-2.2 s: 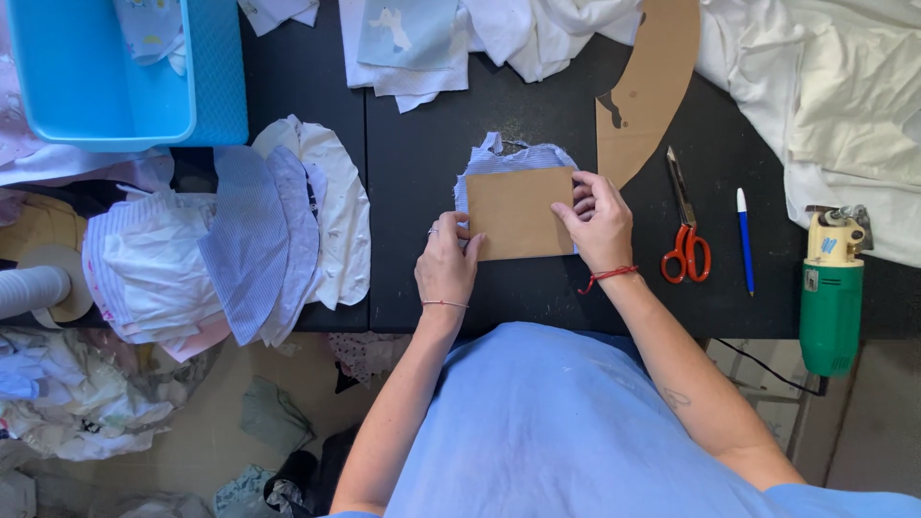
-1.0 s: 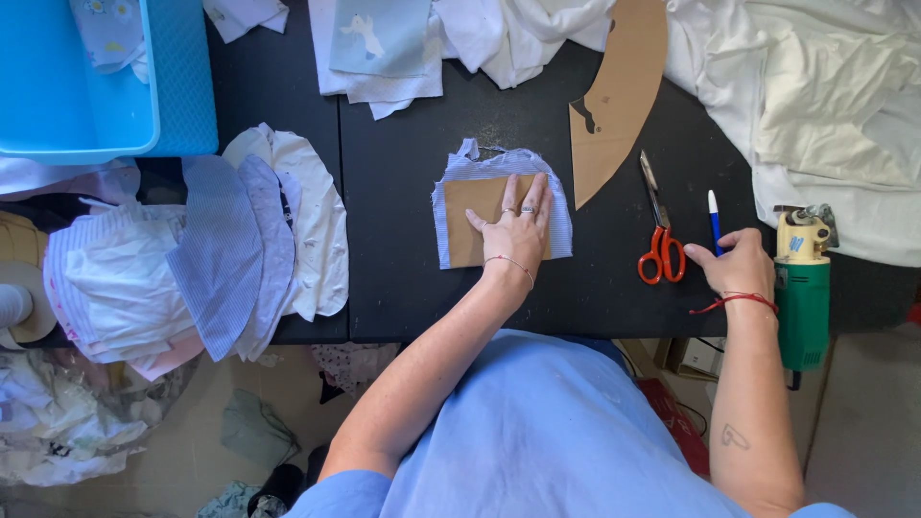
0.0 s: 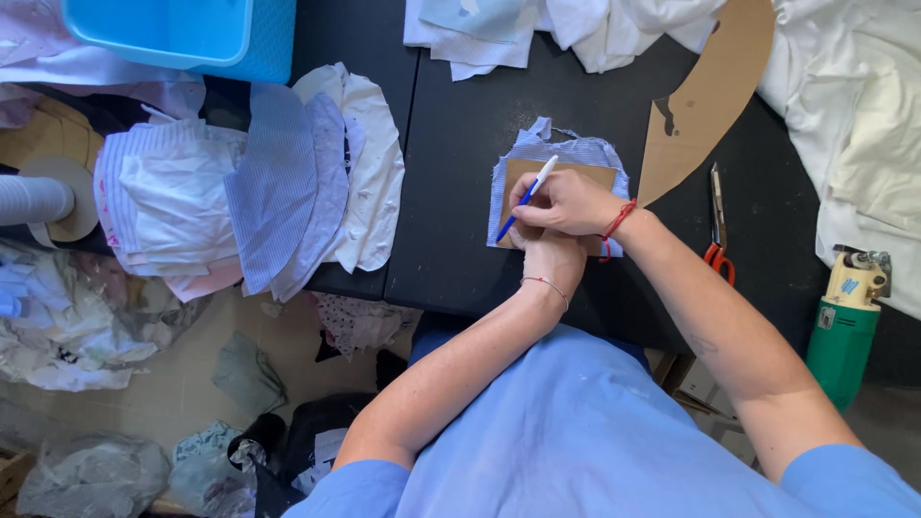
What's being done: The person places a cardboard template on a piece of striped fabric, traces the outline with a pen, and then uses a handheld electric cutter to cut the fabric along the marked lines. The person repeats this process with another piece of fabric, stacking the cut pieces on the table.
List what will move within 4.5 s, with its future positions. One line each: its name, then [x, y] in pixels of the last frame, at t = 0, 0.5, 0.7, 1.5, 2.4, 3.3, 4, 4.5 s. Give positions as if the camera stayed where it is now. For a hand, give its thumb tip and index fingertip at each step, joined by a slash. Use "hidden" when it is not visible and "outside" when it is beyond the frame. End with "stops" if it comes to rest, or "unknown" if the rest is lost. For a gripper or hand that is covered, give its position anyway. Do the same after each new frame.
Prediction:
rectangular cardboard template: [554, 204] [552, 207] [551, 207] [547, 209] [408, 148] stops
blue striped fabric piece: [561, 155] [561, 155] [561, 155] [561, 155] [561, 155] [576, 197] [578, 197] [590, 197]
blue and white pen: [527, 199] [621, 132] [670, 193] [761, 295] [739, 283] stops
green electric fabric cutter: [845, 328] [845, 328] [845, 328] [845, 328] [826, 351] [504, 318] [505, 276] [499, 226]
left hand: [581, 234]/[581, 229] [582, 230]/[590, 205] [578, 221]/[589, 206] [572, 264]/[607, 194] [502, 231]/[504, 235] [484, 235]/[481, 234] [482, 241]/[474, 239] [482, 245]/[477, 240]
right hand: [510, 213]/[513, 210] [589, 133]/[587, 126] [648, 187]/[652, 178] [766, 279]/[750, 279] [815, 341]/[825, 346] [476, 322]/[511, 317] [473, 279]/[509, 278] [460, 228]/[493, 226]

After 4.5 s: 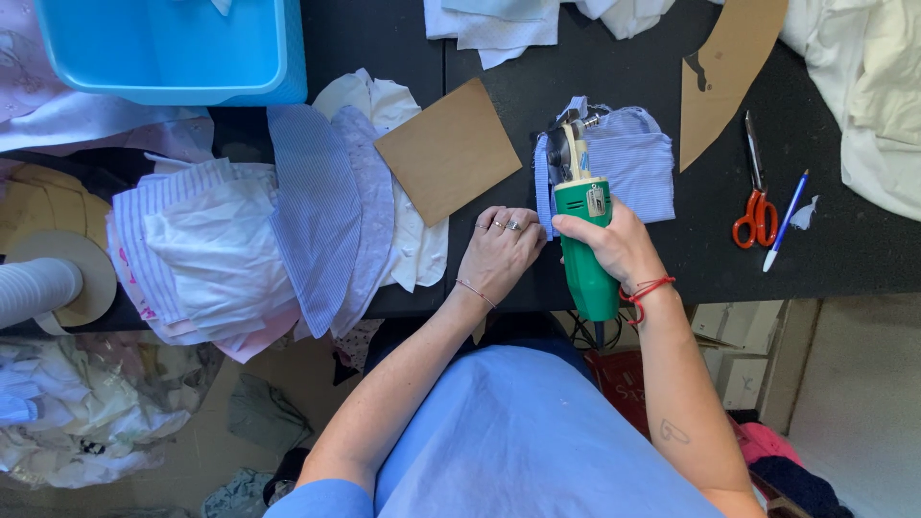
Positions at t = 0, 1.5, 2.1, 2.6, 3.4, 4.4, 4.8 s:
blue striped fabric piece: [619, 167] [615, 175] [612, 174] [610, 170] [604, 172] stops
green electric fabric cutter: [583, 216] [707, 285] [712, 258] [719, 218] [744, 176] [735, 109] [725, 106]
small curled striped fabric strip: [543, 194] [479, 213] stops
left hand: [541, 237]/[536, 233] [645, 207]/[639, 155] [648, 216]/[638, 154] [647, 215]/[637, 152] [647, 217]/[637, 152] [646, 217]/[637, 160] [647, 218]/[637, 161]
right hand: [541, 225]/[565, 217] [677, 291]/[693, 278] [677, 264]/[693, 254] [669, 223]/[684, 215] [723, 203]/[726, 166] [757, 140]/[734, 109] [744, 138]/[711, 107]

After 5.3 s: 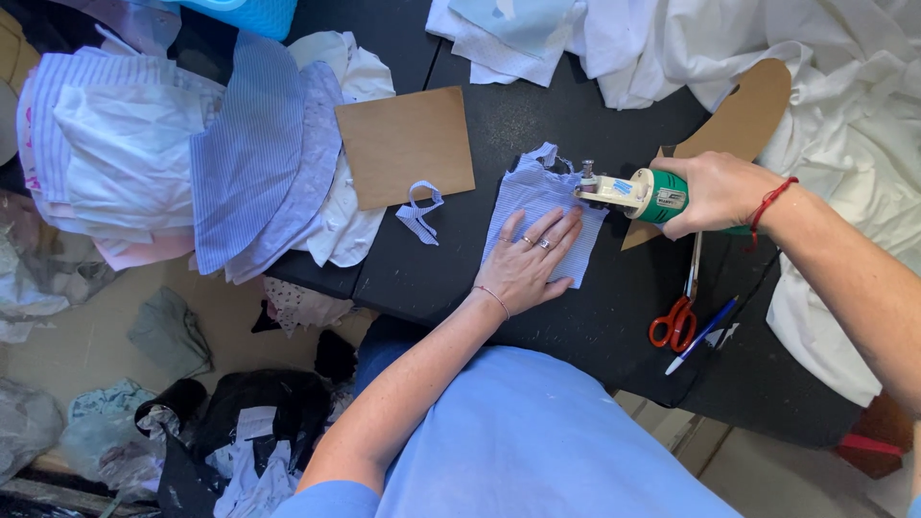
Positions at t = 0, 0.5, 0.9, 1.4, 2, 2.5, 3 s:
blue striped fabric piece: [545, 224] [545, 225] [544, 224] [543, 228] [546, 235] [547, 236] [587, 241]
green electric fabric cutter: [658, 196] [635, 189] [613, 183] [582, 176] [690, 252] [765, 369] [772, 394]
left hand: [573, 279]/[580, 222] [573, 279]/[580, 223] [571, 277]/[582, 222] [572, 277]/[581, 223] [579, 283]/[585, 222] [514, 217]/[509, 160] [565, 250]/[550, 246]
right hand: [669, 233]/[650, 189] [648, 227]/[643, 191] [627, 222]/[606, 165] [595, 214]/[580, 162] [652, 292]/[681, 232] [724, 372]/[782, 383] [667, 329]/[701, 314]

